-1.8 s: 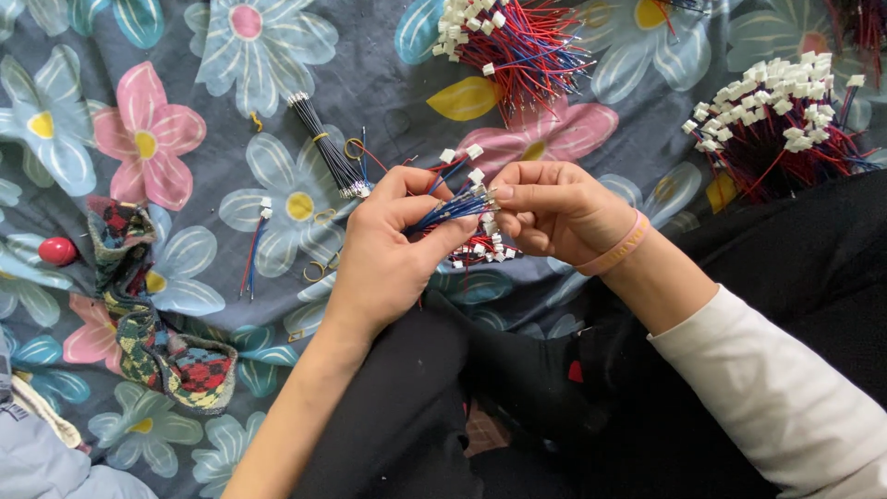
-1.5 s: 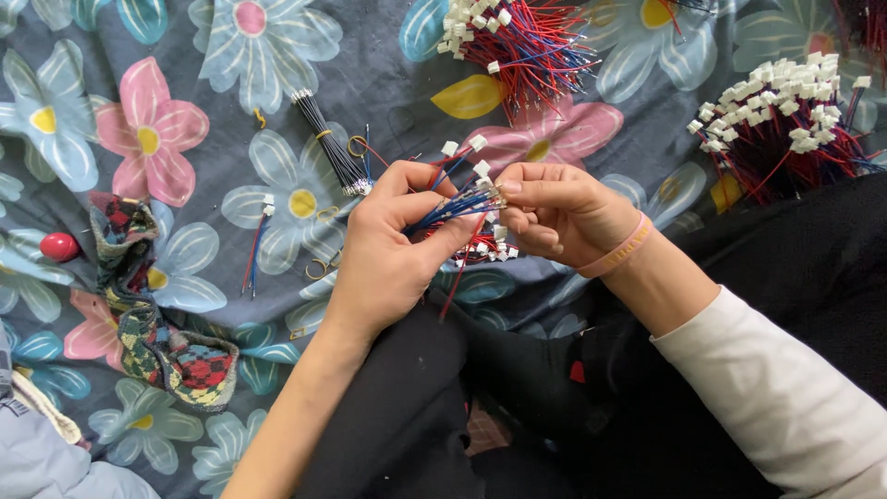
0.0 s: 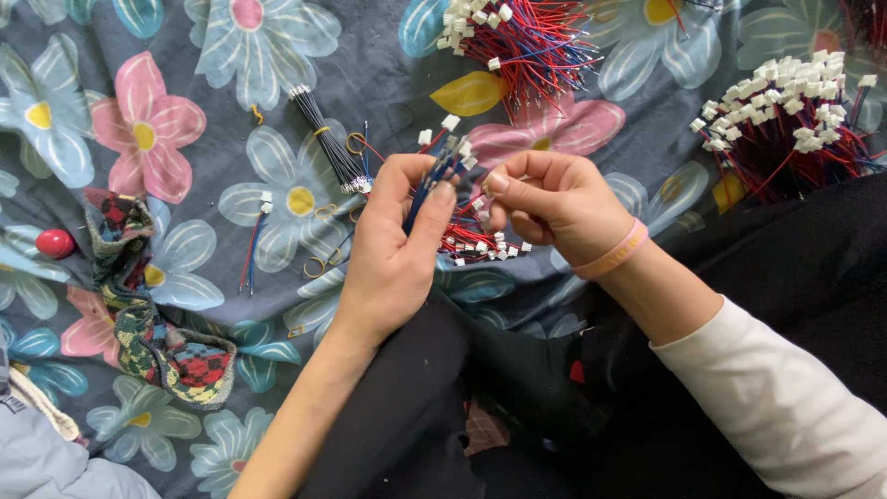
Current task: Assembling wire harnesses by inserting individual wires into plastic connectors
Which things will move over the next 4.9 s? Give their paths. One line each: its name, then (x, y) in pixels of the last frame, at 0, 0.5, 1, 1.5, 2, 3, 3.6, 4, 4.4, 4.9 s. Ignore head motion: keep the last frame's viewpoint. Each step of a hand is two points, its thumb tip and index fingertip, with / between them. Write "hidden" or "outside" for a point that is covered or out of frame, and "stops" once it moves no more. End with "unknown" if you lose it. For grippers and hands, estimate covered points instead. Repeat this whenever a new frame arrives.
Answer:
bundle of blue wires: (427, 187) (412, 182) (436, 190) (433, 190) (416, 171) (419, 186) (434, 192) stops
small bunch of red and blue wires with white connectors: (441, 146) (405, 142) (423, 150) (426, 149) (411, 138) (412, 146) (421, 150) (423, 151) (422, 150) (430, 153)
red wire with white connector: hidden hidden (475, 195) (467, 200) (464, 178) hidden hidden hidden hidden hidden
red wire with white connector: hidden hidden hidden hidden hidden (482, 219) (480, 193) (480, 193) (476, 196) (473, 204)
left hand: (444, 188)/(453, 174) (441, 194)/(436, 195) (453, 205)/(444, 206) (452, 209)/(446, 211) (426, 171)/(430, 171) (444, 199)/(439, 198) (449, 203)/(446, 205) (450, 202)/(444, 204) (443, 204)/(440, 208) (450, 210)/(453, 213)
right hand: (491, 177)/(492, 182) (478, 212)/(481, 203) (490, 196)/(482, 179) (479, 206)/(474, 187) (484, 182)/(481, 158) (481, 226)/(476, 207) (495, 194)/(487, 180) (493, 197)/(486, 179) (486, 202)/(482, 182) (481, 208)/(476, 191)

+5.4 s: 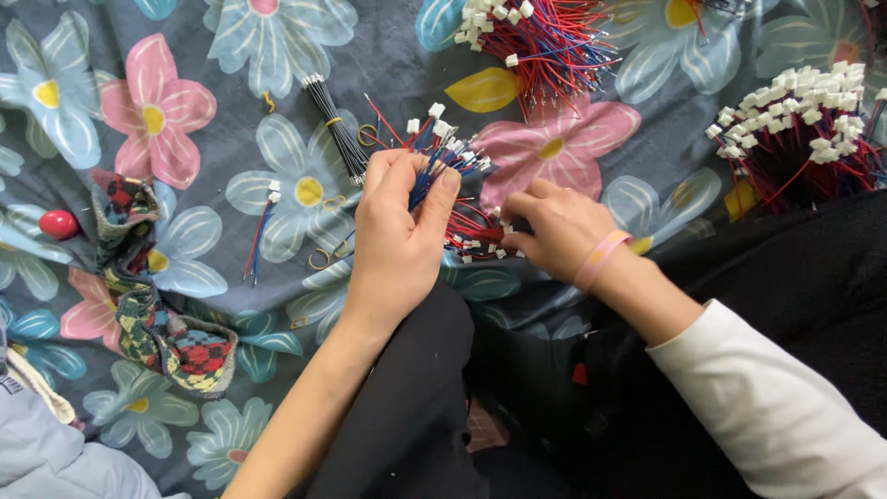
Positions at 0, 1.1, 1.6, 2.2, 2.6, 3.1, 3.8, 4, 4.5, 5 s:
bundle of blue wires: (423, 183) (447, 192) (461, 194) (459, 189) (464, 192) (450, 192) (461, 190) (464, 194) (464, 193) (439, 187)
small bunch of red and blue wires with white connectors: (432, 143) (446, 151) (456, 158) (451, 149) (458, 151) (450, 150) (454, 150) (460, 152) (461, 156) (444, 143)
red wire with white connector: hidden (489, 200) (506, 233) (489, 235) (487, 236) (479, 234) (476, 235) (477, 236) (477, 234) (465, 224)
left hand: (445, 174)/(442, 185) (476, 208)/(466, 203) (482, 212)/(471, 210) (475, 209)/(466, 208) (482, 210)/(476, 209) (479, 211)/(467, 209) (472, 209)/(468, 209) (480, 212)/(471, 211) (479, 209)/(472, 214) (461, 180)/(459, 182)
right hand: (503, 242)/(512, 222) (500, 204)/(496, 191) (509, 190)/(500, 181) (508, 194)/(502, 180) (508, 199)/(493, 180) (505, 204)/(490, 192) (508, 207)/(500, 189) (508, 207)/(492, 188) (504, 209)/(493, 195) (497, 204)/(498, 171)

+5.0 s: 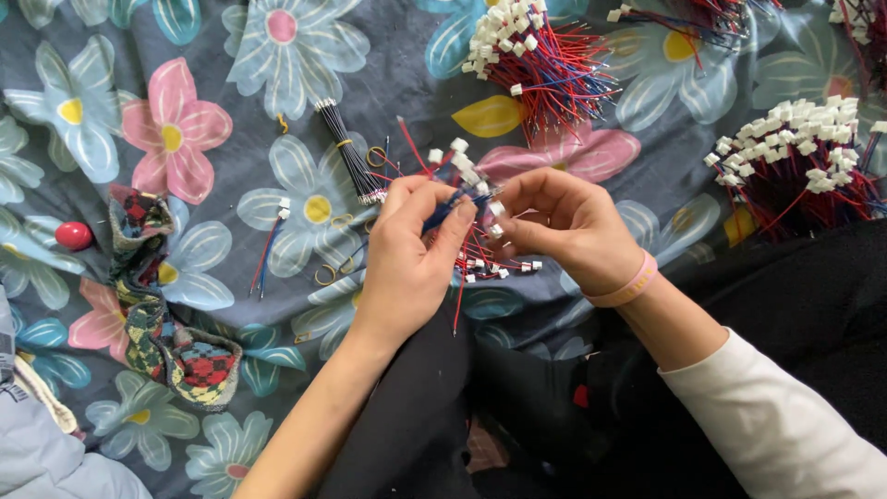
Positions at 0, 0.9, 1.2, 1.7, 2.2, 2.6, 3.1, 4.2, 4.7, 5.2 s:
bundle of blue wires: (443, 211) (447, 208) (466, 216) (468, 222) (460, 221) (462, 219) (457, 219) (423, 211) (434, 215) (467, 219)
red wire with white connector: (468, 247) (459, 257) (509, 203) (508, 205) (506, 208) (505, 208) (500, 213) hidden hidden hidden
left hand: (465, 205)/(463, 206) (468, 209)/(457, 199) (481, 222)/(470, 220) (480, 230)/(475, 223) (483, 231)/(482, 224) (488, 228)/(486, 221) (480, 225)/(478, 234) (449, 198)/(442, 206) (472, 221)/(459, 220) (485, 236)/(478, 232)
right hand: (499, 227)/(500, 196) (520, 203)/(507, 192) (526, 207)/(511, 189) (523, 209)/(512, 194) (521, 215)/(515, 196) (518, 216)/(511, 199) (513, 220)/(506, 203) (524, 282)/(530, 267) (510, 228)/(505, 230) (525, 214)/(508, 220)

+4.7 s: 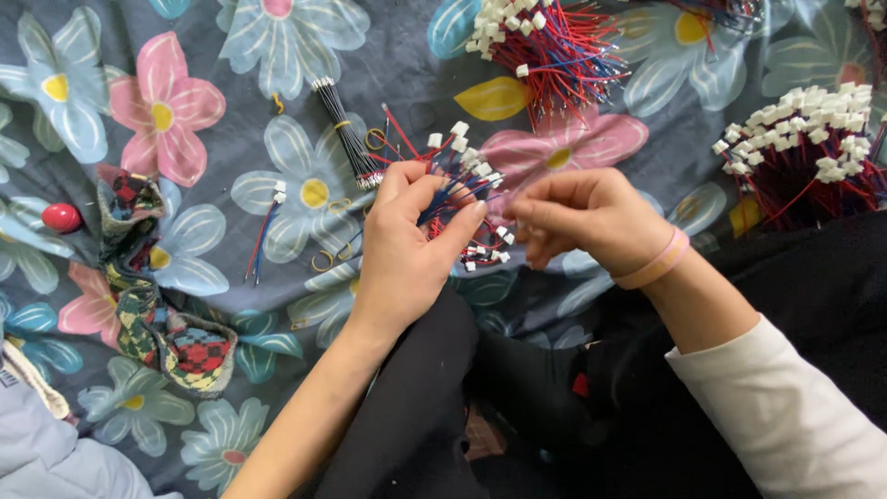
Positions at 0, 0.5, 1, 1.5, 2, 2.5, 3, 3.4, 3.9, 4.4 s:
bundle of blue wires: (439, 198) (474, 203) (481, 213) (474, 201) (463, 201) (468, 203) (481, 213) (490, 226) (475, 209) (431, 192)
small bunch of red and blue wires with white connectors: (452, 161) (470, 162) (487, 167) (479, 164) (467, 158) (464, 157) (475, 157) (481, 167) (476, 164) (444, 144)
red wire with white connector: (510, 211) (520, 212) (521, 210) (512, 214) (512, 209) (525, 196) (525, 197) (524, 203) (511, 202) hidden
left hand: (478, 204)/(465, 203) (493, 220)/(485, 215) (498, 224)/(494, 214) (493, 218)/(487, 217) (487, 202)/(485, 192) (497, 212)/(492, 204) (495, 215)/(498, 204) (491, 227)/(506, 209) (496, 212)/(493, 202) (464, 182)/(468, 183)
right hand: (516, 213)/(511, 215) (532, 199)/(514, 205) (532, 199)/(525, 210) (518, 199)/(499, 207) (524, 192)/(505, 205) (534, 195)/(507, 191) (540, 195)/(512, 190) (540, 196)/(507, 199) (521, 208)/(514, 215) (504, 247)/(503, 228)

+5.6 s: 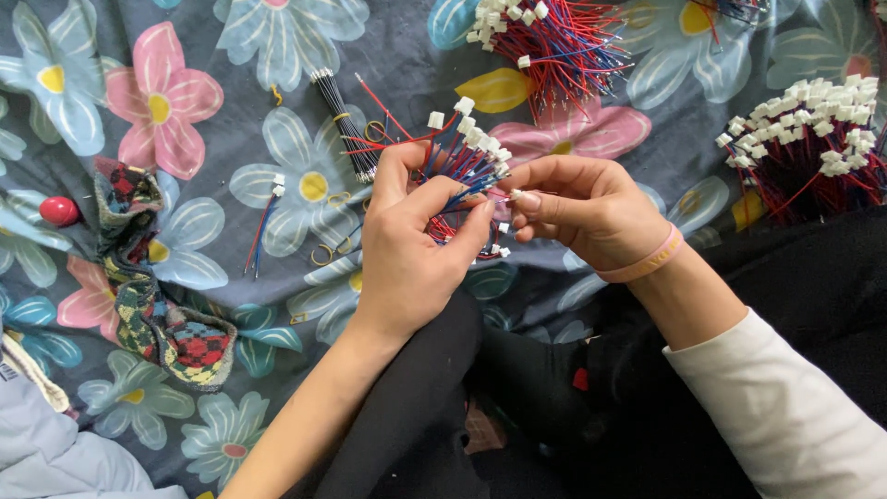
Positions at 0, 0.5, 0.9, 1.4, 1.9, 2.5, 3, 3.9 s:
bundle of blue wires: (464, 191) (467, 196) (469, 197) (432, 194) (407, 181) (428, 186) (451, 178) (458, 189)
small bunch of red and blue wires with white connectors: (455, 148) (461, 151) (463, 153) (445, 149) (412, 135) (427, 139) (442, 136) (459, 148)
red wire with white connector: (507, 197) (506, 203) (502, 206) (494, 201) (465, 172) hidden hidden hidden
left hand: (485, 203)/(479, 204) (485, 205)/(484, 211) (484, 208)/(479, 218) (455, 182)/(449, 186) (428, 167)/(433, 177) (450, 183)/(450, 188) (466, 192)/(463, 194) (478, 200)/(472, 213)
right hand: (523, 207)/(506, 187) (517, 210)/(503, 196) (510, 219)/(500, 196) (504, 173)/(496, 156) (466, 186)/(461, 163) (482, 231)/(469, 213) (501, 189)/(492, 168) (492, 206)/(480, 183)

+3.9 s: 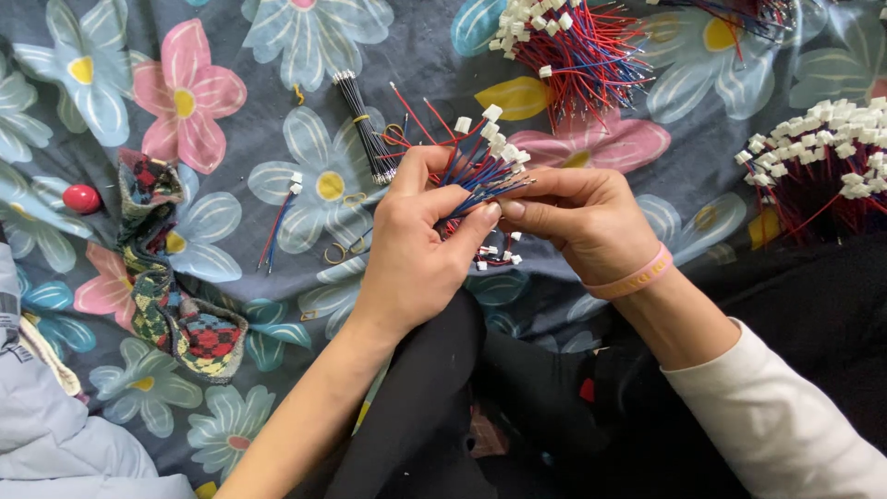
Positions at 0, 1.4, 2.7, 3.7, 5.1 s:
bundle of blue wires: (475, 195) (443, 191) (376, 164) (390, 195) (465, 209)
small bunch of red and blue wires with white connectors: (478, 155) (595, 159) (548, 20) hidden hidden
left hand: (495, 208)/(488, 220) (461, 180)/(481, 223) (385, 164)/(424, 173) (401, 211)/(383, 198) (470, 229)/(465, 230)
right hand: (507, 213)/(496, 190) (623, 95)/(564, 114) (527, 70)/outside (499, 272)/(513, 247) (520, 219)/(512, 201)

